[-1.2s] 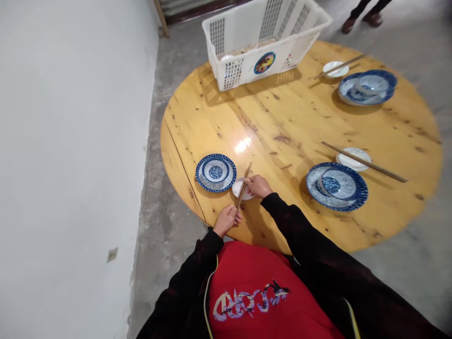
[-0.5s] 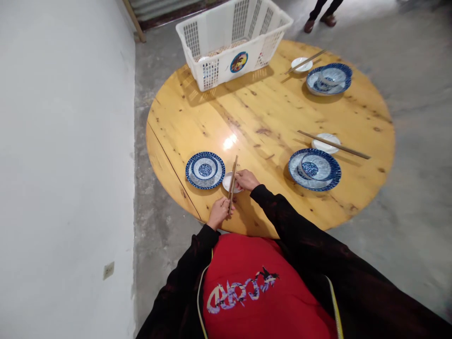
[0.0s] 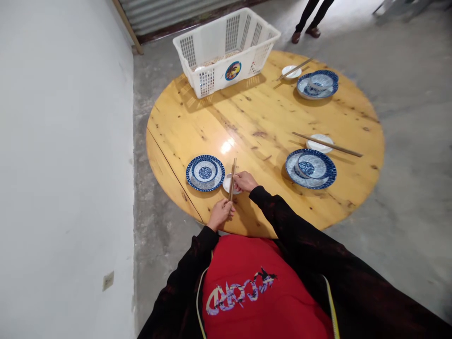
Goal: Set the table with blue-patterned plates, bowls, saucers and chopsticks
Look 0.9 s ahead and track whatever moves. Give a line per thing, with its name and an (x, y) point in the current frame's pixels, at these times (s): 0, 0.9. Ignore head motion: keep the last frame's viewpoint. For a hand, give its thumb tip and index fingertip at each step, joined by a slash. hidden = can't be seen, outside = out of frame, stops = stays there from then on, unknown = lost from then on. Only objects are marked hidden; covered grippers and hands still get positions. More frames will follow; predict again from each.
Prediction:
pair of wooden chopsticks: (232, 185) (284, 169)
small white saucer: (232, 184) (283, 187)
left hand: (234, 201)/(231, 207) (292, 194)/(288, 184)
right hand: (234, 177)/(234, 185) (308, 236)/(303, 239)

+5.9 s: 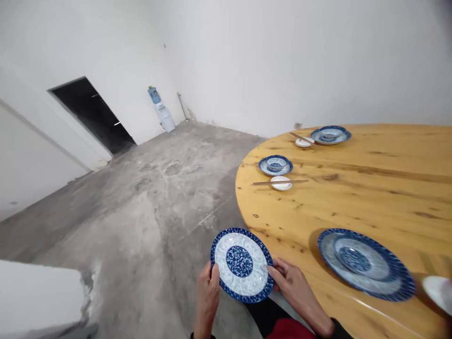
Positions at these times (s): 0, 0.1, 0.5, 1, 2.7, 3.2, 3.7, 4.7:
blue-patterned plate: (242, 264) (225, 240) (198, 184) (208, 148) (344, 97) (404, 95) outside outside
left hand: (218, 262)/(219, 277) (208, 238)/(207, 253) (187, 185)/(186, 195) (202, 145)/(199, 151) (352, 91)/(347, 95) (419, 86)/(412, 87) outside outside
right hand: (266, 265)/(273, 278) (246, 240)/(253, 251) (212, 184)/(213, 189) (218, 154)/(217, 157) (333, 104)/(329, 108) (380, 106)/(377, 108) (435, 122)/(434, 120) outside

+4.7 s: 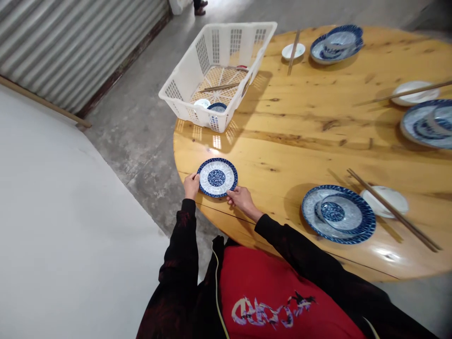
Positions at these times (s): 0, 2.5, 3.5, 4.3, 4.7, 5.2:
pair of wooden chopsticks: (391, 208) (391, 208) (391, 208) (391, 208) (401, 194) (390, 186)
blue-patterned plate: (217, 177) (240, 160) stops
blue-patterned plate: (338, 214) (338, 214) (336, 207) (351, 206) (354, 206) (358, 205)
right hand: (227, 191)/(229, 194) (252, 173)/(252, 173) (356, 227)/(358, 234) (373, 228)/(371, 235) (416, 222)/(431, 220) (403, 209)/(409, 208)

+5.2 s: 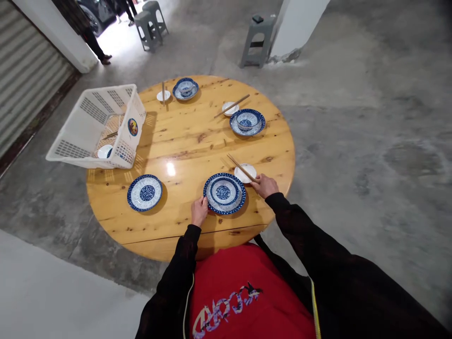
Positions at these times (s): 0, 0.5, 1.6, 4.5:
pair of wooden chopsticks: (244, 170) (243, 174) (261, 171) (261, 171)
blue-patterned plate: (225, 193) (226, 194) (233, 188) (233, 188)
left hand: (206, 198)/(206, 206) (208, 198)/(209, 206) (176, 209)/(179, 205) (264, 120)/(262, 122)
right hand: (252, 182)/(256, 180) (258, 181)/(256, 182) (273, 188)/(273, 181) unknown

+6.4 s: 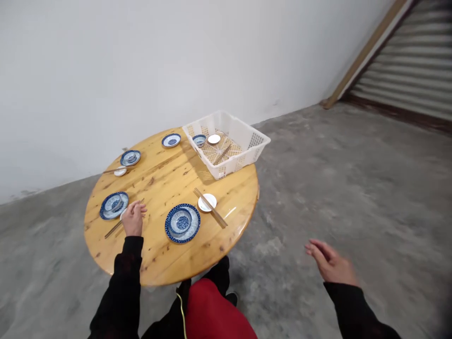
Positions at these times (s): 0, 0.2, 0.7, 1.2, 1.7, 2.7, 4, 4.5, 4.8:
small blue-patterned bowl: (199, 140) (199, 140) (199, 140) (199, 140) (203, 142) (125, 313) (5, 260) (42, 197) (65, 173)
left hand: (139, 204)/(141, 201) (147, 183)/(148, 180) (207, 141)/(209, 141) (214, 149)/(213, 149) (211, 144)/(209, 145) (119, 318)/(139, 298) (11, 262)/(21, 265) (42, 200)/(51, 204) (65, 174)/(73, 178)

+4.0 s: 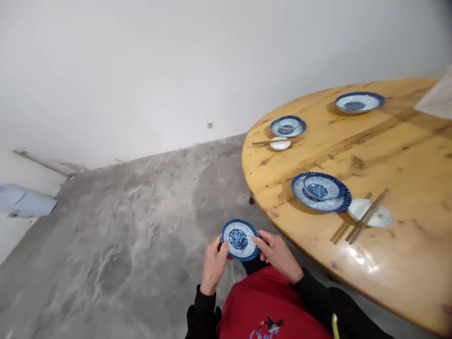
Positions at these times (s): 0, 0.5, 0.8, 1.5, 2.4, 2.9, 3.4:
small blue-patterned bowl: (239, 239) (221, 155) (224, 129) (242, 100) (340, 58) (376, 70) (376, 79)
left hand: (230, 240)/(233, 245) (214, 159)/(216, 166) (219, 130)/(219, 139) (241, 102)/(242, 112) (342, 66)/(331, 68) (379, 76)/(368, 79) (384, 82)/(376, 88)
right hand: (251, 236)/(252, 243) (230, 160)/(230, 167) (231, 135)/(230, 141) (247, 109)/(244, 116) (332, 80)/(326, 82) (361, 92)/(361, 93) unknown

